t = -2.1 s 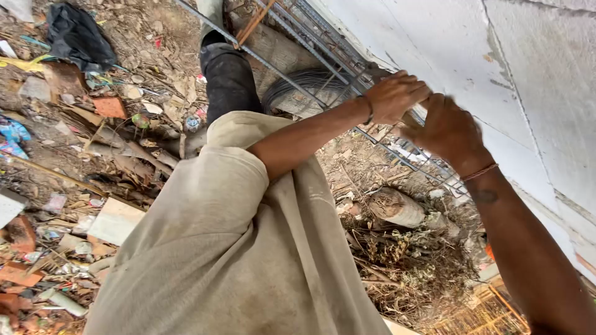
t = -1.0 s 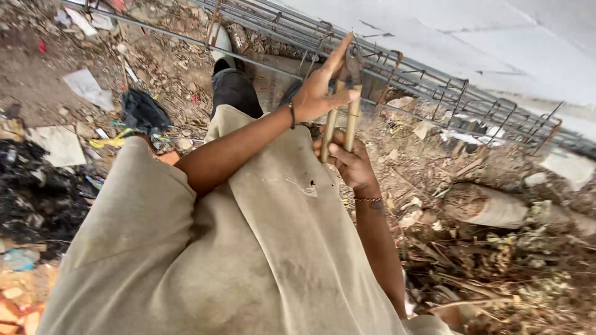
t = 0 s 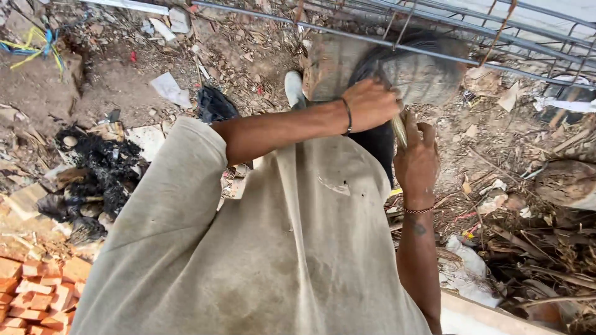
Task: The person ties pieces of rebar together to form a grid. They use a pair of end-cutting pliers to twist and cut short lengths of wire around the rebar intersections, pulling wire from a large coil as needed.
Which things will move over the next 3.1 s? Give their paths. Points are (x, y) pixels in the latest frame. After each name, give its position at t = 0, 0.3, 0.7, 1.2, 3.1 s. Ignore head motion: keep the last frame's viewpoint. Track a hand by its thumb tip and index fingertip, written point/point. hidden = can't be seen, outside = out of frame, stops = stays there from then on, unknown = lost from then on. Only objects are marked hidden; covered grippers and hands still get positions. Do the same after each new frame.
end-cutting pliers with tan handles: (395, 114) (386, 137) (427, 115) (410, 58) hidden
left hand: (387, 108)/(391, 102) (376, 77)/(365, 86) (305, 32)/(306, 45) (392, 41)/(404, 48) (363, 33)/(354, 54)
right hand: (402, 145)/(410, 111) (408, 163)/(404, 139) (440, 152)/(442, 139) (393, 103)/(394, 84) outside

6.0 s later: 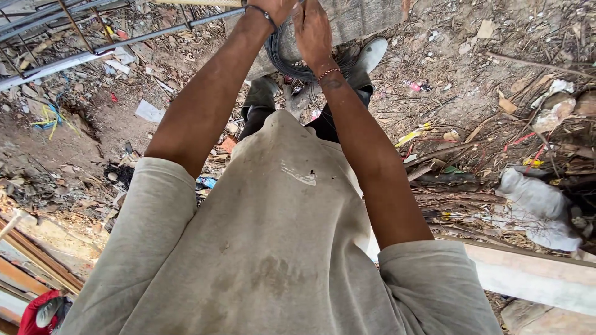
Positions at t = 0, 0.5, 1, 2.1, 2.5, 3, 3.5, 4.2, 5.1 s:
short length of tie wire: hidden hidden hidden (308, 108) (304, 71) (298, 21) (294, 18) (305, 21) (325, 19)
right hand: (299, 6)/(304, 1) (303, 6)/outside (302, 0)/(299, 9) (292, 33)/(303, 8) (292, 30)/(304, 4) (291, 20)/outside (296, 16)/outside (292, 18)/outside (334, 24)/(331, 28)

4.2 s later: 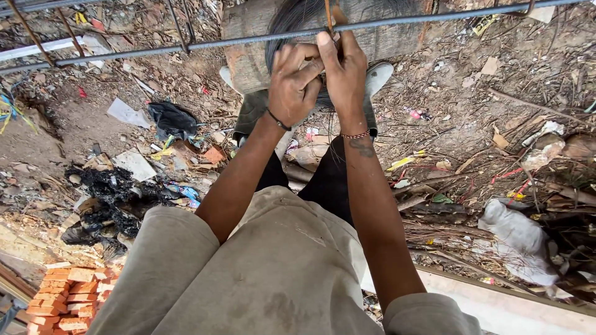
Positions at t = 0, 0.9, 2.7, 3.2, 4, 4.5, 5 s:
end-cutting pliers with tan handles: hidden hidden (239, 129) (287, 168) (296, 76) (280, 105) (289, 104)
short length of tie wire: (331, 42) (351, 42) hidden (300, 64) (308, 44) (321, 44) (321, 44)
left hand: (311, 76)/(323, 62) (349, 36)/(334, 37) (260, 123)/(258, 114) (273, 76)/(282, 68) (298, 69)/(295, 55) (338, 89)/(351, 84) (349, 95)/(364, 87)
right hand: (322, 40)/(336, 13) (365, 52)/(359, 54) (292, 141)/(293, 121) (311, 173)/(317, 160) (341, 116)/(341, 88) (327, 122)/(328, 101) (347, 146)/(356, 144)

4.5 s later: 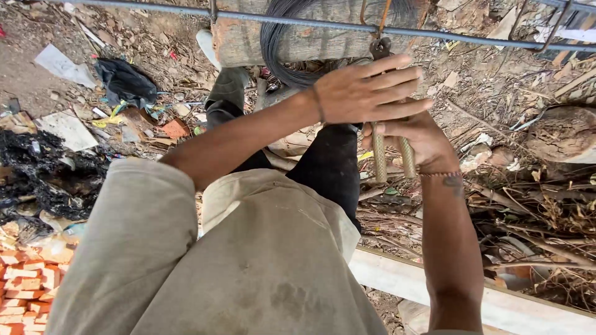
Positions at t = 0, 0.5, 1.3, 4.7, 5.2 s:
end-cutting pliers with tan handles: (388, 107) (391, 106) (413, 95) outside outside
left hand: (384, 88)/(404, 85) (403, 97)/(423, 92) (424, 98)/(432, 92) unknown
right hand: (376, 122)/(376, 99) (388, 150)/(393, 148) (412, 146)/(429, 142) outside outside

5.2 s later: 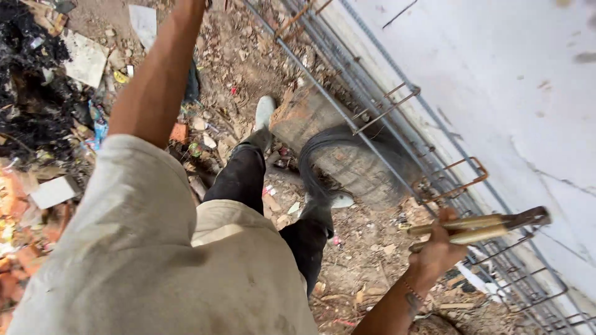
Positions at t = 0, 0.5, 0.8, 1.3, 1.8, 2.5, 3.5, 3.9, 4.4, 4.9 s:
end-cutting pliers with tan handles: (482, 227) (393, 85) (425, 107) (421, 102) (424, 125) (361, 246) (276, 208) (362, 109) (344, 103) (344, 103)
short length of tie wire: hidden hidden hidden hidden hidden hidden hidden hidden (299, 202) (360, 300)
right hand: (437, 224)/(452, 214) (399, 130)/(411, 105) (412, 145)/(425, 128) (416, 145)/(427, 123) (416, 159)/(432, 142) outside/(313, 318) (276, 265)/(276, 244) (320, 146)/(344, 139) (302, 207)/(291, 196) (363, 315)/(358, 302)

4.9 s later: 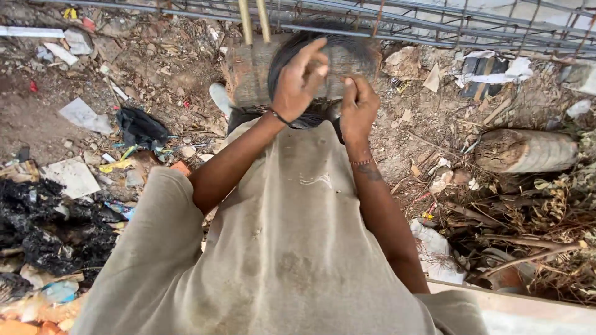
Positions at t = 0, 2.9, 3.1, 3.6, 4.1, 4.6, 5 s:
short length of tie wire: (339, 74) hidden hidden outside outside outside outside
left hand: (323, 72)/(319, 46) outside outside outside outside outside outside
right hand: (350, 79)/(342, 80) (415, 1)/(409, 8) outside (409, 6)/(405, 1) outside outside outside

